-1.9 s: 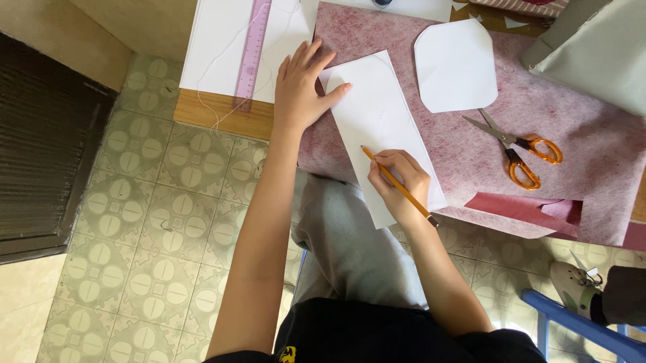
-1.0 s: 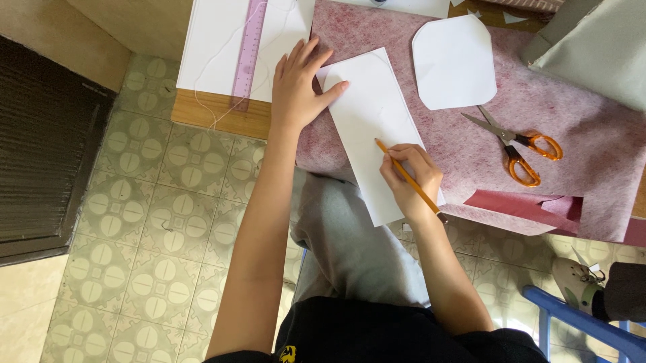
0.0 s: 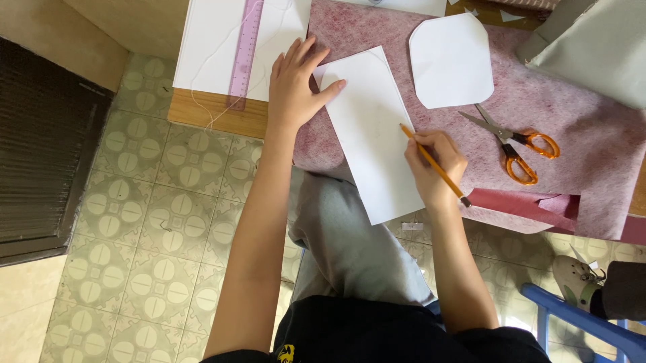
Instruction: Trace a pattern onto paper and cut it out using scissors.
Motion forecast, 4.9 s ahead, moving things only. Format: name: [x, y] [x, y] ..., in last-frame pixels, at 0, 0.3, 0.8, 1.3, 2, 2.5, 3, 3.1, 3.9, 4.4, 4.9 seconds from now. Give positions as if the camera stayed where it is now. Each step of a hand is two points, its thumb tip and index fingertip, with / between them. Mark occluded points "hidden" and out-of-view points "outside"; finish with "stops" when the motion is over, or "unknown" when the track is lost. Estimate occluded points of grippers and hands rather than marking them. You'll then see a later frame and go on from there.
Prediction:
orange pencil: [435, 165] [433, 171] [437, 166] [441, 162] [456, 124] [458, 62] [455, 62] [456, 63] [451, 51] [457, 55] [458, 57]
left hand: [343, 83]/[328, 52] [343, 83]/[329, 51] [343, 83]/[329, 52] [343, 83]/[329, 52] [342, 83]/[329, 56] [337, 77]/[337, 58] [304, 56]/[311, 40] [299, 56]/[306, 44] [319, 65]/[310, 67] [325, 66]/[312, 68] [327, 70]/[311, 68]
right hand: [415, 141]/[417, 144] [406, 146]/[410, 150] [413, 141]/[416, 145] [416, 138]/[419, 142] [427, 102]/[430, 104] [432, 35]/[429, 62] [419, 42]/[432, 60] [428, 39]/[429, 59] [452, 27]/[437, 50] [455, 27]/[457, 56] [451, 35]/[457, 63]

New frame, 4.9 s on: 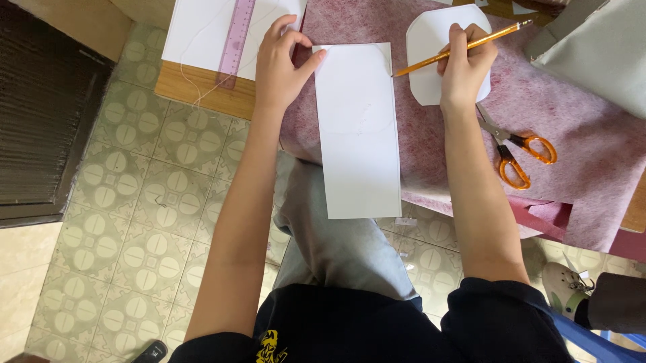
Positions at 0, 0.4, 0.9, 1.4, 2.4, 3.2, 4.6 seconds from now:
orange pencil: [461, 48] [462, 50] [470, 47] [461, 75] [463, 74] [466, 78] [463, 83]
right hand: [456, 24]/[460, 55] [456, 26]/[459, 57] [471, 20]/[464, 45] [449, 52]/[451, 78] [450, 56]/[455, 79] [450, 60]/[455, 82] [447, 68]/[451, 89]

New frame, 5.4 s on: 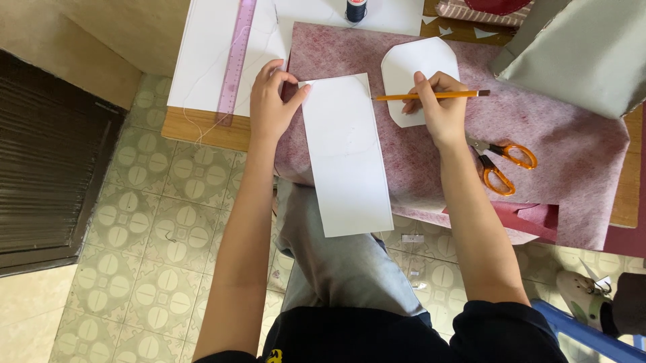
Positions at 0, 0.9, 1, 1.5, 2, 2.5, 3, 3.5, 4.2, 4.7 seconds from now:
orange pencil: [431, 96] [433, 99] [432, 99] [434, 99] [435, 101] [435, 103] [435, 102] [447, 96] [441, 68] [441, 44]
left hand: [307, 87]/[294, 85] [307, 86]/[295, 85] [307, 86]/[295, 85] [308, 86]/[294, 85] [308, 86]/[295, 85] [308, 86]/[294, 85] [308, 86]/[294, 86] [306, 86]/[294, 84] [251, 111]/[242, 106] [312, 201]/[296, 186]
right hand: [417, 74]/[419, 96] [418, 81]/[431, 102] [418, 82]/[431, 102] [420, 84]/[431, 103] [420, 86]/[429, 104] [418, 92]/[429, 109] [418, 90]/[429, 108] [437, 76]/[439, 98] [470, 66]/[438, 56] [484, 58]/[470, 63]

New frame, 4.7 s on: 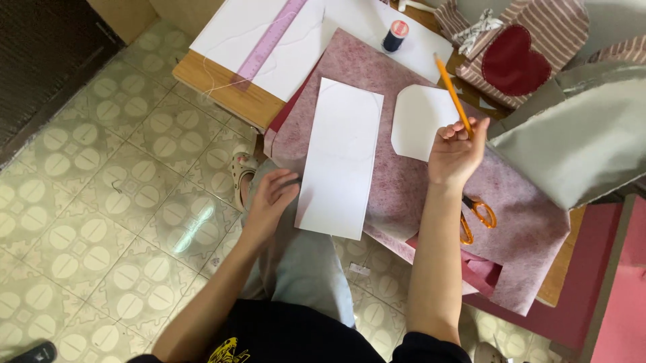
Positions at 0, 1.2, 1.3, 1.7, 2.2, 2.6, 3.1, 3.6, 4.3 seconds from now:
long rectangular white paper: [340, 157] [330, 163] [328, 163] [327, 165] [330, 164] stops
orange pencil: [455, 99] [404, 103] [394, 103] [370, 120] stops
orange-handled scissors: [467, 205] [467, 205] [467, 205] [467, 205] [458, 210] [460, 207] [470, 225] [454, 249] [378, 246]
left hand: [296, 191]/[285, 172] [313, 206]/[312, 196] [313, 206]/[312, 196] [310, 206]/[310, 200] [315, 206]/[315, 200] [308, 204]/[316, 194] [302, 209]/[298, 183] [285, 256]/[278, 246] [312, 283]/[310, 281]
right hand: [486, 123]/[472, 123] [406, 119]/[409, 111] [396, 120]/[404, 109] [449, 148]/[458, 141] [468, 230]/[474, 216] [469, 247]/[481, 220] [466, 256]/[486, 235] [429, 265]/[433, 250] [354, 256]/[365, 235]

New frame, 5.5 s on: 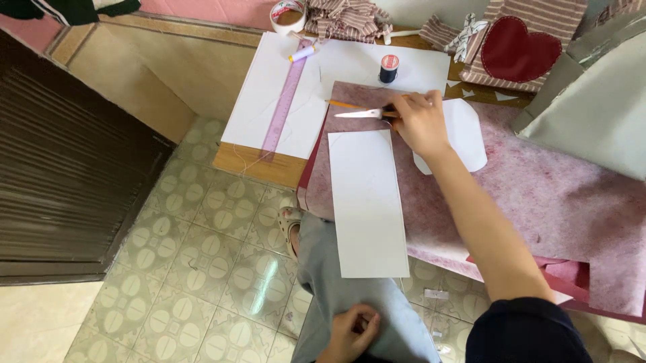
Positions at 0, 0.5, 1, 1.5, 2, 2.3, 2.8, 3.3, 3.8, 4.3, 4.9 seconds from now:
long rectangular white paper: [367, 203] [368, 201] [365, 211] [364, 213] [364, 214] [364, 213] [366, 212] [367, 215] [367, 211] [378, 237] [414, 223]
orange pencil: [365, 109] [357, 128] [386, 104] [396, 94] [399, 92] [400, 85] [410, 93] stops
orange-handled scissors: [384, 114] [384, 127] [402, 103] [419, 89] [420, 86] [424, 83] [422, 82] [457, 175] [431, 277] stops
left hand: [377, 317]/[374, 316] [346, 253]/[328, 232] [346, 250]/[341, 242] [344, 252]/[338, 239] [343, 253]/[336, 237] [342, 253]/[334, 236] [343, 256]/[332, 233] [350, 278]/[343, 261] [352, 269]/[354, 262] [343, 292]/[345, 280] [356, 277]/[359, 276]
right hand: [395, 117]/[390, 102] [395, 136]/[386, 117] [418, 115]/[408, 96] [439, 105]/[429, 85] [431, 100]/[431, 82] [434, 101]/[433, 80] [425, 97]/[430, 80] [429, 185]/[439, 167] [415, 286]/[419, 268] [402, 282]/[424, 277] [399, 269]/[420, 272]

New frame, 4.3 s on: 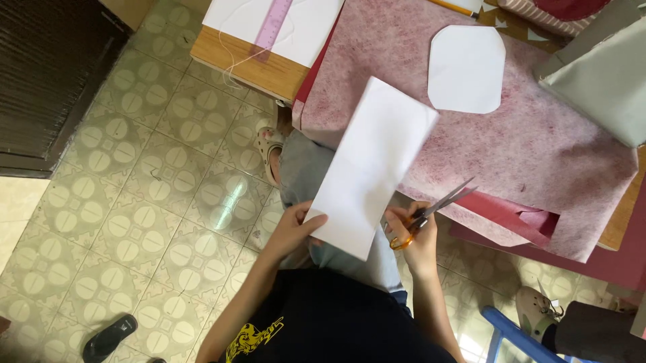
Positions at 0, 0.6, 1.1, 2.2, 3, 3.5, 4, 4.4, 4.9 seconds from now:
long rectangular white paper: [371, 167] [413, 158] [391, 154] [382, 139] [386, 114] [363, 114] [367, 115] [372, 123] [384, 115]
orange-handled scissors: [423, 215] [427, 214] [387, 240] [394, 244] [394, 214] [517, 123] [515, 127] [516, 145] [507, 144]
left hand: [328, 217]/[329, 206] [345, 204]/[346, 204] [333, 183]/[334, 198] [326, 178]/[329, 197] [324, 148]/[331, 165] [330, 145]/[327, 177] [334, 146]/[334, 170] [337, 149]/[338, 167] [310, 176]/[312, 192]
right hand: [387, 213]/[409, 212] [390, 201]/[410, 206] [370, 255]/[369, 238] [383, 250]/[381, 242] [383, 227]/[388, 219] [500, 127]/[499, 123] [503, 129]/[501, 126] [522, 134]/[505, 142] [505, 142]/[508, 141]

